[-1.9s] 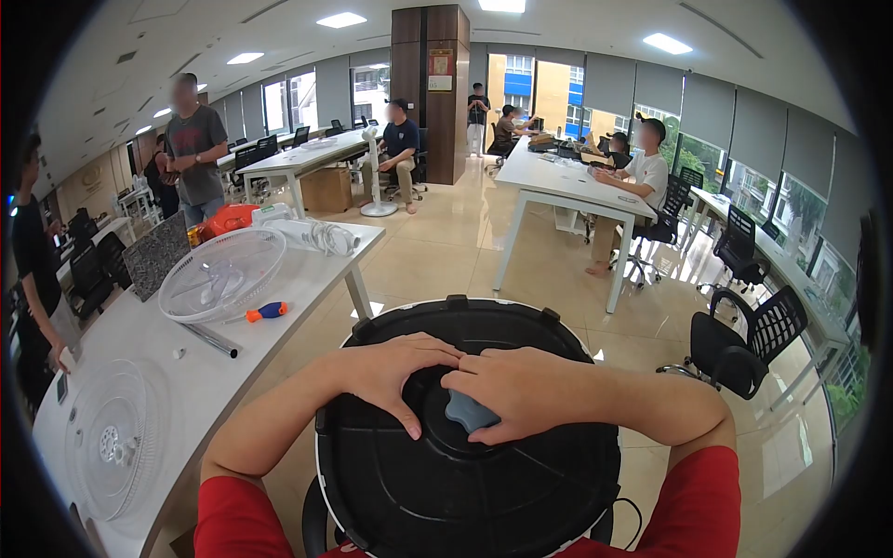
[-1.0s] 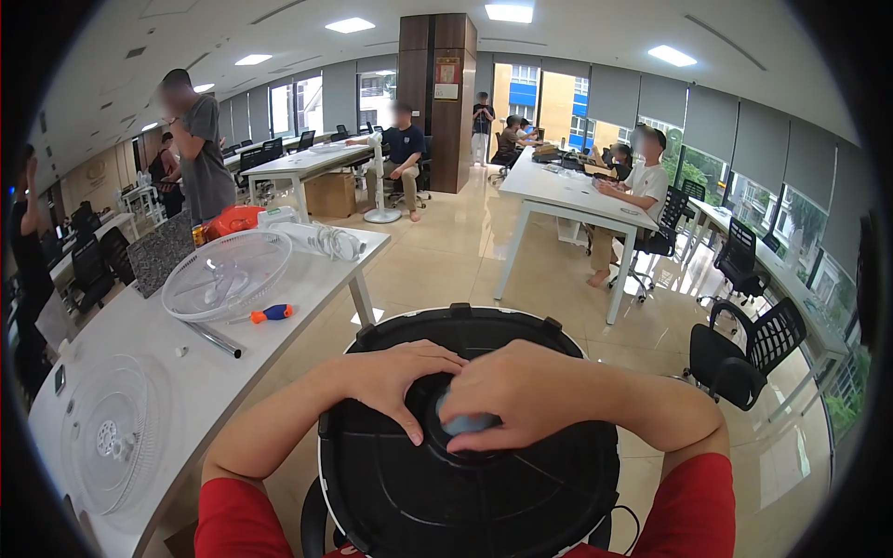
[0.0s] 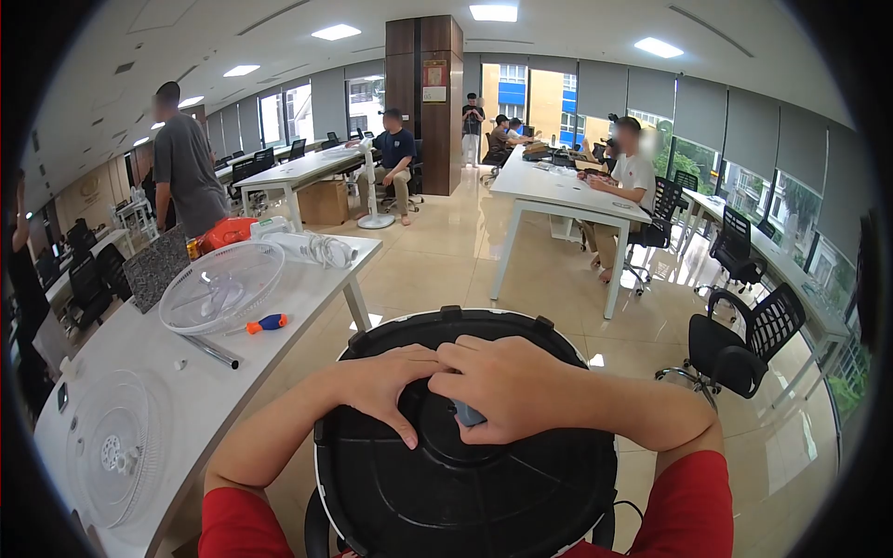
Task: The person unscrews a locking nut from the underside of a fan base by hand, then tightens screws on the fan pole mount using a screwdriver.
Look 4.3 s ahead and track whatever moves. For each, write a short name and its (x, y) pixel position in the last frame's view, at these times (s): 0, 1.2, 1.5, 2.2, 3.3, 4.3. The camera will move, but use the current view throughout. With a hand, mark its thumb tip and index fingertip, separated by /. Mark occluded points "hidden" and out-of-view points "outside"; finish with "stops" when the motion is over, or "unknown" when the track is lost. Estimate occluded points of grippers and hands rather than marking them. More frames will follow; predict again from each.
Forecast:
round black and white fan base: (465, 439) (451, 442) (436, 448) (386, 460) (312, 447) (298, 463)
gray star-shaped locking knob: (472, 409) (452, 406) (430, 410) (359, 430) (207, 362) (216, 384)
left hand: (412, 447)/(454, 376) (403, 455)/(431, 392) (391, 469)/(408, 411) (357, 501)/(356, 448) (298, 486)/(289, 440) (290, 502)/(278, 455)
right hand: (468, 426)/(455, 394) (446, 425)/(432, 400) (428, 433)/(411, 409) (369, 451)/(352, 434) (212, 379)/(207, 350) (271, 351)/(257, 350)

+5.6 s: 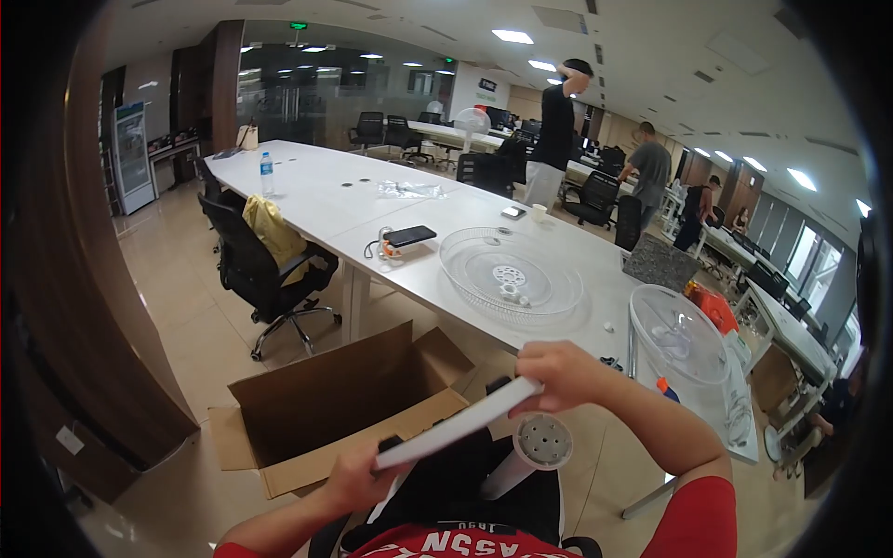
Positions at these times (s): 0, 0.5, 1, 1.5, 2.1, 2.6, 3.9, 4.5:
round black and white fan base: (458, 423) (343, 367) (327, 425) (329, 447) (321, 451) (339, 451) hidden hidden
white fan pole with round mount: (530, 452) (530, 452) (530, 452) (530, 452) (530, 452) (530, 452) (491, 394) (552, 435)
left hand: (404, 465)/(395, 453) (284, 398)/(277, 376) (295, 444)/(296, 432) (297, 457)/(299, 448) (291, 464)/(291, 456) (294, 461)/(296, 452) (494, 453)/(487, 427) (538, 470)/(540, 387)
right hand: (518, 414)/(531, 381) (378, 344)/(382, 318) (362, 412)/(355, 403) (359, 442)/(357, 434) (348, 446)/(348, 438) (375, 396)/(379, 396) (477, 423)/(488, 404) (523, 475)/(526, 444)

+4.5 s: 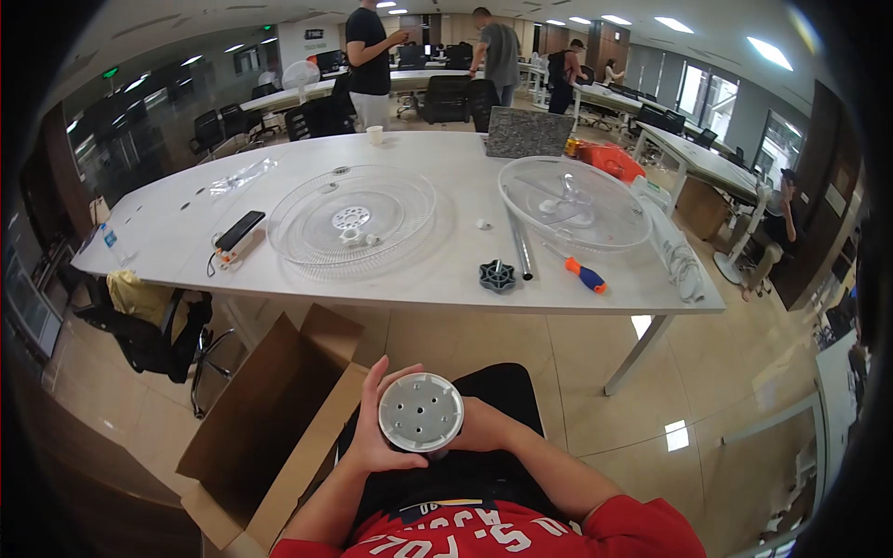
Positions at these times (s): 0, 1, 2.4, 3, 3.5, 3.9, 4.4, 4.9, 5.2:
white fan pole with round mount: (421, 414) (535, 275) (631, 292) (623, 296) stops
blue and orange screwdriver: (586, 276) (586, 276) (637, 277) (621, 274) (622, 274) (604, 274) (618, 274) (602, 272) (595, 276)
left hand: (429, 458)/(386, 357) (513, 352)/(507, 287) (584, 362)/(604, 306) (577, 366)/(595, 308) (575, 366)/(595, 308) (569, 364)/(592, 310) (567, 366)/(594, 316) (568, 367)/(590, 318) (595, 354)/(597, 305)
right hand: (434, 450)/(424, 411) (586, 278)/(598, 263) (623, 265)/(647, 255) (608, 262)/(633, 254) (610, 263)/(633, 252) (603, 270)/(611, 253) (615, 267)/(624, 252) (601, 273)/(627, 248) (598, 279)/(617, 251)

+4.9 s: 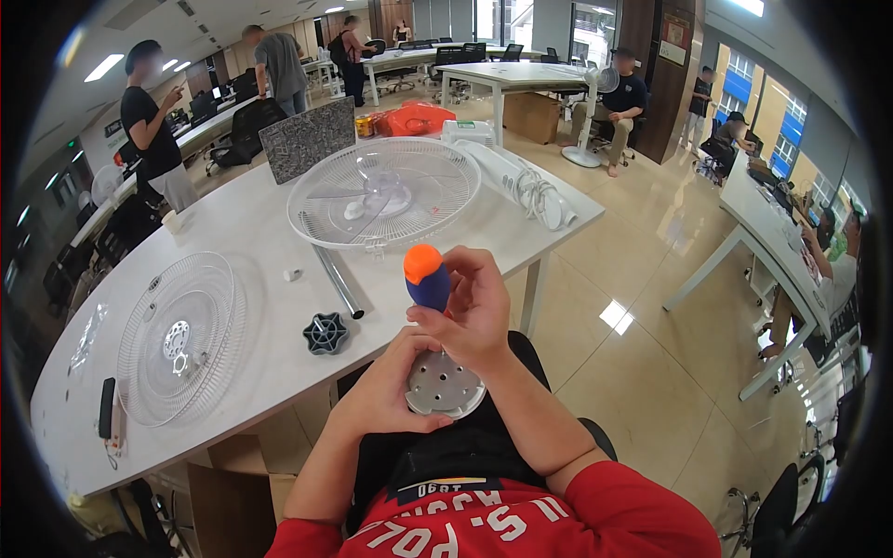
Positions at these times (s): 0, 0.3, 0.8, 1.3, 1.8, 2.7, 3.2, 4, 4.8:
left hand: (447, 420)/(442, 348) (469, 394)/(441, 331) (462, 368)/(444, 336) (459, 371)/(444, 337) (447, 366)/(439, 339) stops
right hand: (414, 313)/(439, 249) (415, 321)/(426, 262) (423, 316)/(445, 249) (413, 329)/(428, 260) (410, 316)/(429, 264) (418, 323)/(419, 281) (413, 322)/(422, 281) (445, 310)/(422, 267) (419, 319)/(432, 277)

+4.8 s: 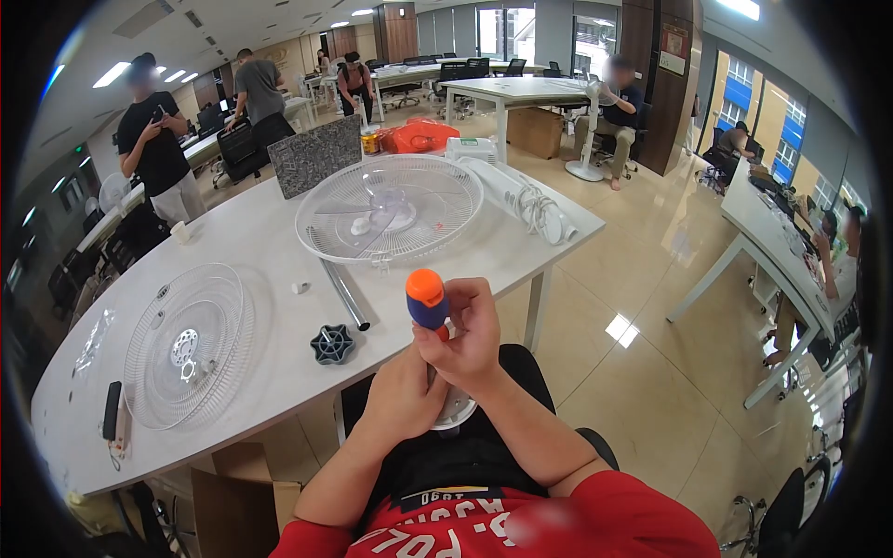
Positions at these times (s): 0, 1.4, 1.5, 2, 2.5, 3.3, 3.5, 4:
white fan pole with round mount: (453, 406) (449, 407) (448, 407) (428, 416) (392, 434) (373, 463) stops
blue and orange screwdriver: (428, 306) (430, 300) (441, 300) (414, 299) (353, 337) (305, 367) stops
left hand: (448, 373)/(439, 350) (442, 370)/(433, 350) (441, 370)/(432, 351) (418, 376)/(404, 367) (375, 399)/(357, 394) (345, 438)/(328, 420) (341, 440)/(328, 419) (340, 430)/(329, 421)
right hand: (422, 328)/(434, 290) (431, 318)/(423, 279) (431, 316)/(424, 276) (401, 324)/(398, 284) (356, 351)/(331, 317) (311, 382)/(293, 354) (303, 397)/(285, 362) (300, 391)/(290, 359)

